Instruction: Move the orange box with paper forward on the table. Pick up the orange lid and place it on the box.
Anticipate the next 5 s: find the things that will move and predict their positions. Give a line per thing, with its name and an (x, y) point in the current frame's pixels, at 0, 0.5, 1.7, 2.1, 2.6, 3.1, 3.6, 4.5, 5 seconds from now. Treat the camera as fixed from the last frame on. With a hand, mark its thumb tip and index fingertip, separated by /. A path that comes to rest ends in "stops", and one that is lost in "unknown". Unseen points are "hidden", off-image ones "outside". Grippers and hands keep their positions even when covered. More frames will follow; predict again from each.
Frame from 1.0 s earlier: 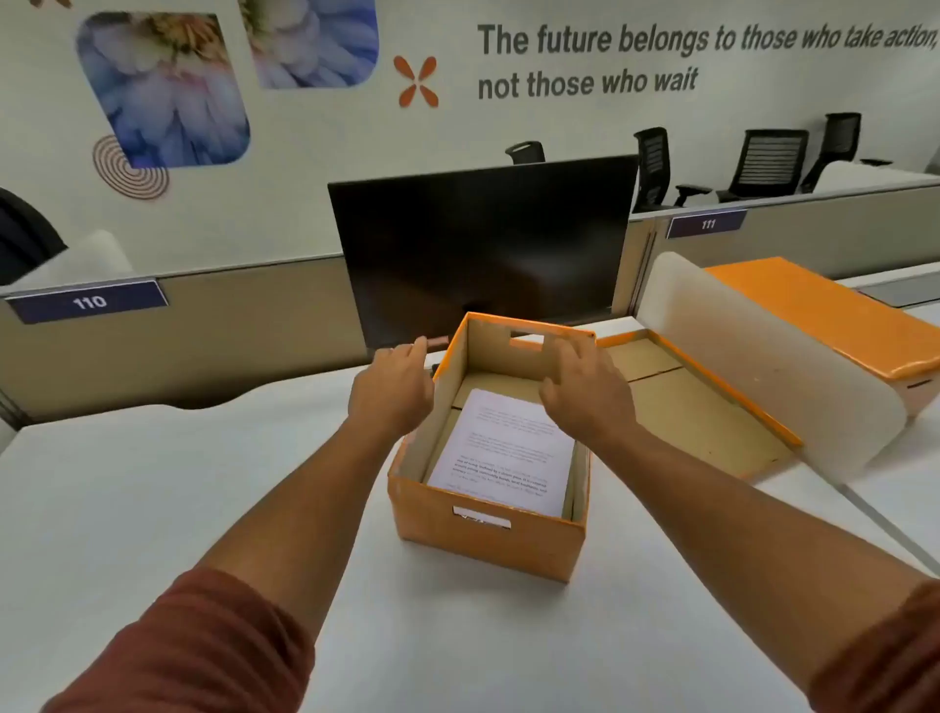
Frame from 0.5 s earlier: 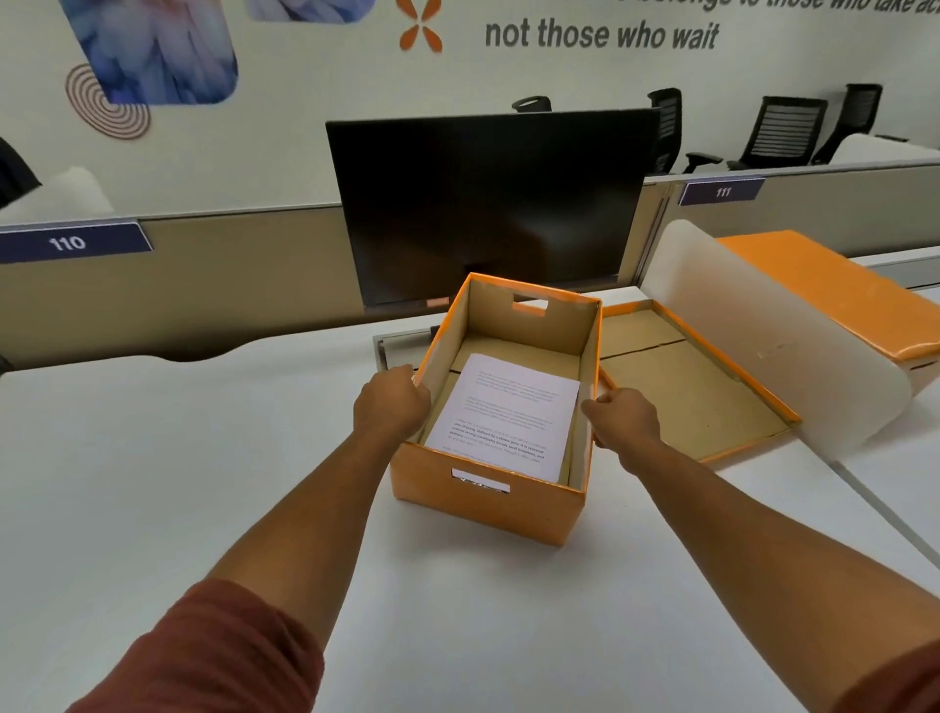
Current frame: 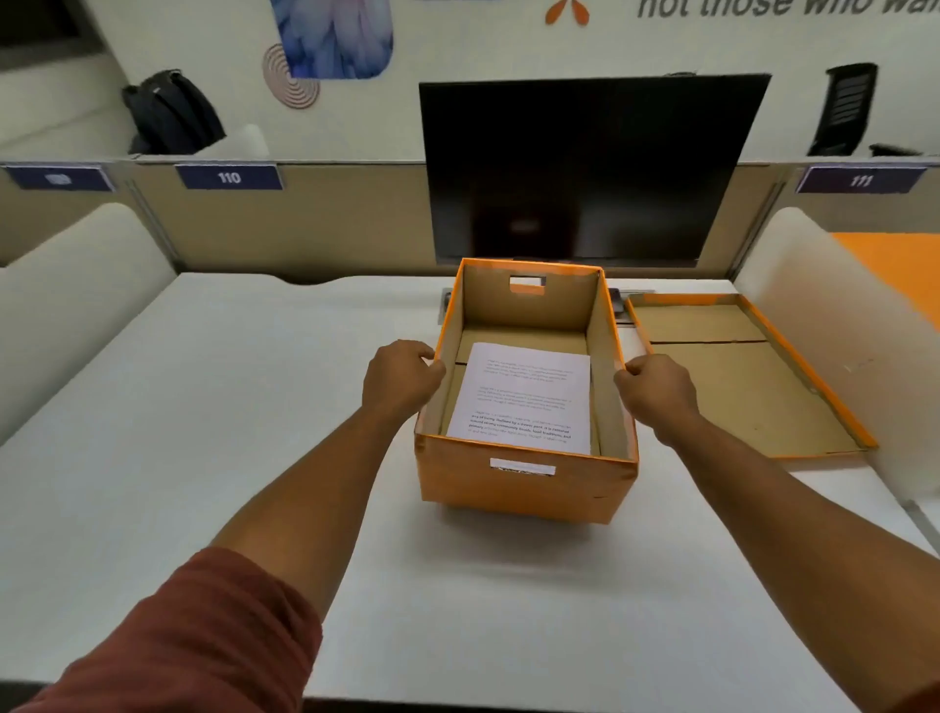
orange cardboard box: (526, 394) (573, 456) (570, 478) stops
orange box lid: (737, 373) (737, 373) (753, 376) (783, 354) (788, 271) (754, 202) (613, 323) (566, 401) (566, 405)
left hand: (440, 355)/(430, 349) (473, 425)/(459, 417) (649, 397)/(630, 376) (627, 388)/(610, 369) (685, 374)/(677, 360) (655, 371)/(668, 395) (511, 404)/(517, 408) (477, 421)/(469, 443) (476, 420)/(474, 439)
right hand: (624, 375)/(624, 396) (671, 420)/(679, 451) (725, 459)/(722, 463) (778, 408)/(776, 402) outside outside (937, 386)/(906, 352) (727, 524)/(717, 506) (695, 460)/(694, 446)

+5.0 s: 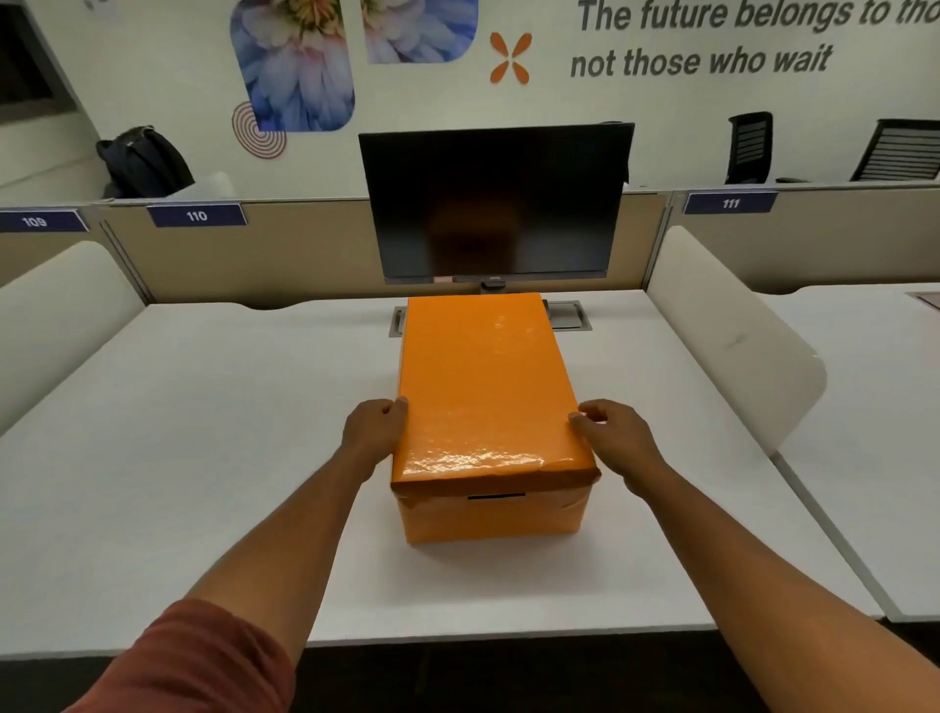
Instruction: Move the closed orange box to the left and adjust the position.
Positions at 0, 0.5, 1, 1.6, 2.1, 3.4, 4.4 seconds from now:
orange cardboard box: (491, 463) (491, 463) (491, 463) (491, 463) (491, 463) (243, 452) (88, 403)
orange box lid: (486, 385) (486, 388) (484, 394) (488, 401) (486, 394) (231, 378) (72, 346)
left hand: (403, 394)/(405, 413) (415, 375)/(409, 373) (421, 350)/(403, 339) (426, 330)/(417, 314) (414, 347)/(401, 352) (105, 397)/(143, 413) outside
right hand: (573, 410)/(579, 404) (560, 373)/(559, 366) (546, 347)/(545, 343) (497, 344)/(511, 326) (554, 340)/(555, 350) (301, 383)/(332, 383) (142, 341)/(172, 349)

